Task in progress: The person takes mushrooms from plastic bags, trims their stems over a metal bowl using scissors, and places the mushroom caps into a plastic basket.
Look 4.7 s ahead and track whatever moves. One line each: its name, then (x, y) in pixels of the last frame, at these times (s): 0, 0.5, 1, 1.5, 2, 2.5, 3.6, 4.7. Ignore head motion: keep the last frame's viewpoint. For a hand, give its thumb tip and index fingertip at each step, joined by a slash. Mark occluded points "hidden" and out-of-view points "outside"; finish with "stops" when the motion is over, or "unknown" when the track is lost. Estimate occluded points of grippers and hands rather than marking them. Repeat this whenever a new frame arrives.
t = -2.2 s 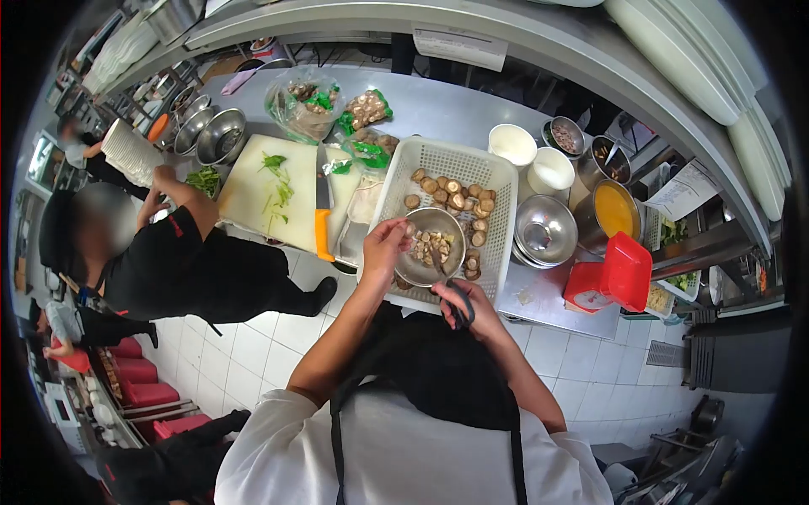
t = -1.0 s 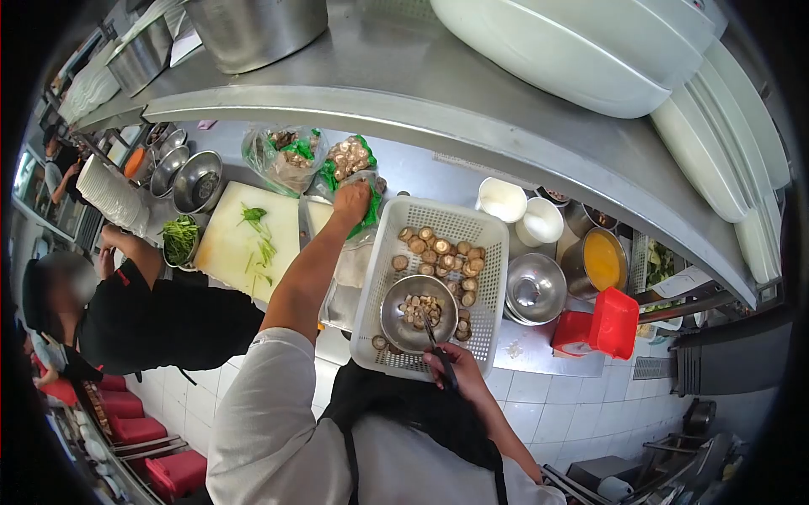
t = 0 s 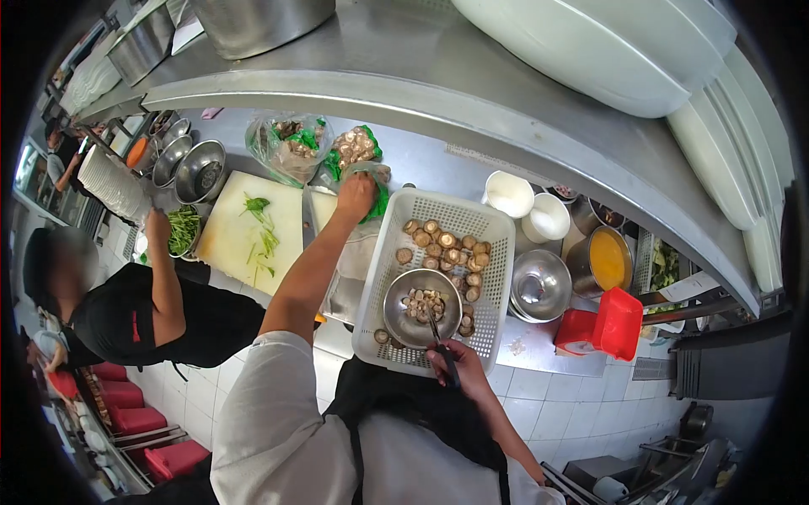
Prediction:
brown mushroom: hidden (396, 274) (413, 311) (413, 307) (413, 308) (418, 288) hidden hidden
left hand: (369, 186)/(367, 182) (383, 272)/(388, 263) (406, 311)/(411, 303) (405, 306)/(411, 295) (412, 312)/(411, 301) (414, 287)/(413, 275) (380, 191)/(370, 187) (402, 317)/(407, 304)
right hand: (428, 354)/(428, 350) (430, 352)/(447, 329) (438, 360)/(449, 336) (448, 349)/(439, 353) (428, 357)/(430, 360) (443, 345)/(424, 359) (425, 350)/(423, 356) (440, 371)/(453, 345)

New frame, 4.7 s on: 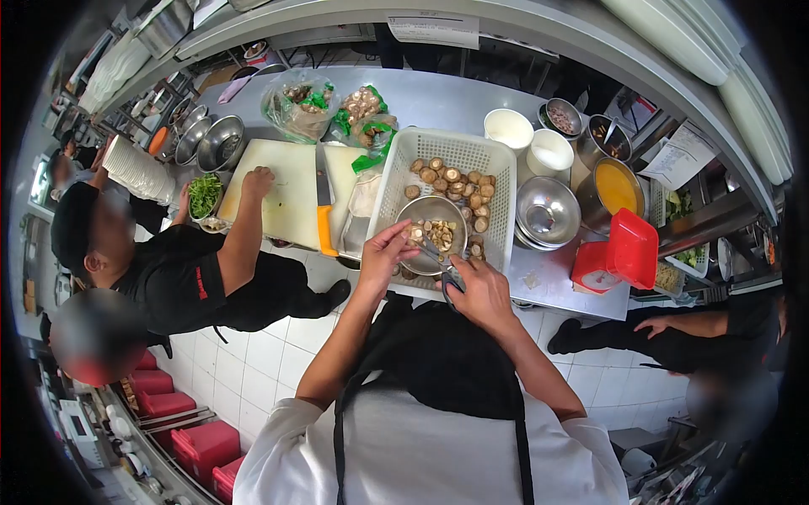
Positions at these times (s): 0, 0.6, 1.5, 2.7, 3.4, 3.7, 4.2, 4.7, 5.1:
brown mushroom: hidden hidden hidden (403, 211) (414, 232) (414, 234) (411, 226) (413, 227) (402, 218)
left hand: (405, 233)/(410, 222) (407, 235)/(414, 227) (392, 145)/(390, 144) (397, 210)/(400, 197) (406, 234)/(413, 223) (407, 235)/(410, 219) (408, 235)/(408, 213) (408, 236)/(415, 218) (401, 227)/(401, 208)
right hand: (444, 285)/(456, 257) (438, 284)/(446, 263) (444, 269)/(438, 279) (434, 275)/(449, 252) (442, 283)/(449, 257) (442, 269)/(432, 274) (437, 263)/(442, 280) (438, 251)/(428, 269) (450, 245)/(430, 263)

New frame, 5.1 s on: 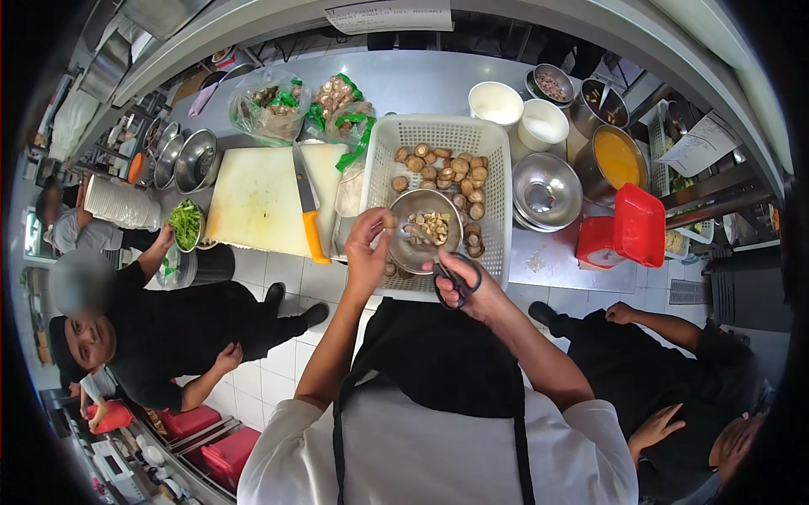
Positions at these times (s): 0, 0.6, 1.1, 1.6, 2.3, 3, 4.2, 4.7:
black-handled scissors: (442, 268) (448, 264) (445, 263) (447, 263) (443, 264) (412, 259) (439, 273) (433, 278)
brown mushroom: hidden hidden hidden hidden (332, 152) (395, 216) hidden hidden
left hand: (391, 231)/(388, 210) (353, 134)/(353, 130) (348, 131)/(349, 131) (340, 117)/(343, 120) (337, 163)/(334, 155) (388, 218)/(396, 202) (362, 133)/(362, 128) (344, 129)/(344, 130)
right hand: (445, 249)/(426, 268) (449, 256)/(434, 273) (439, 254)/(428, 268) (440, 258)/(430, 271) (428, 275)/(439, 262) (409, 283)/(423, 257) (434, 272)/(424, 276) (424, 278)/(423, 280)

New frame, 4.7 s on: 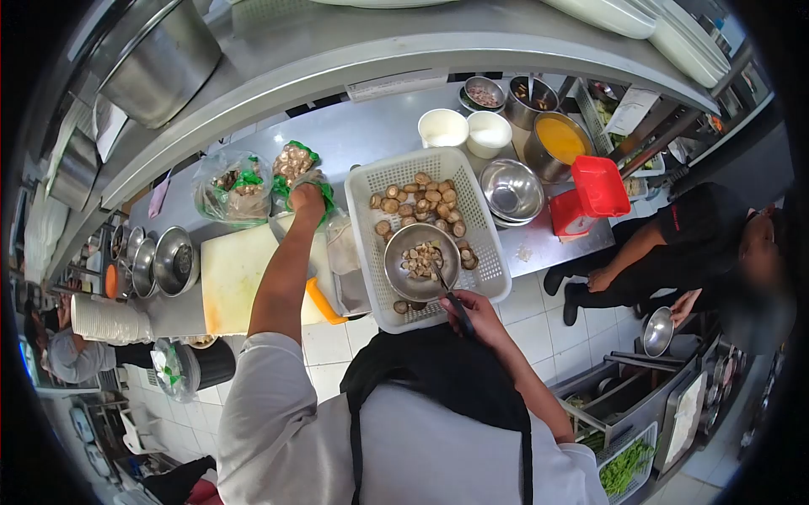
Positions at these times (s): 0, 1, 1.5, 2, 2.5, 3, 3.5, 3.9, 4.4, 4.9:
black-handled scissors: (450, 297) (427, 286) (431, 288) (430, 293) (430, 297) (443, 290) (443, 292) (444, 292) (434, 289) (424, 282)
brown mushroom: hidden (397, 250) (407, 263) (407, 266) (408, 271) (377, 200) hidden hidden hidden hidden
brown mushroom: hidden hidden hidden hidden hidden hidden hidden hidden (342, 219) (393, 251)
left hand: (312, 193)/(313, 194) (385, 250)/(394, 237) (402, 265)/(409, 252) (399, 264)/(408, 256) (403, 264)/(413, 259) (377, 214)/(371, 196) (314, 194)/(314, 196) (313, 187)/(311, 185) (337, 221)/(337, 212) (385, 248)/(392, 240)
right hand: (444, 300)/(441, 302) (423, 309)/(435, 282) (434, 310)/(441, 281) (425, 312)/(434, 288) (421, 307)/(426, 293) (441, 294)/(432, 297) (439, 298)/(435, 300) (438, 297)/(436, 302) (425, 307)/(432, 290) (426, 302)/(433, 277)

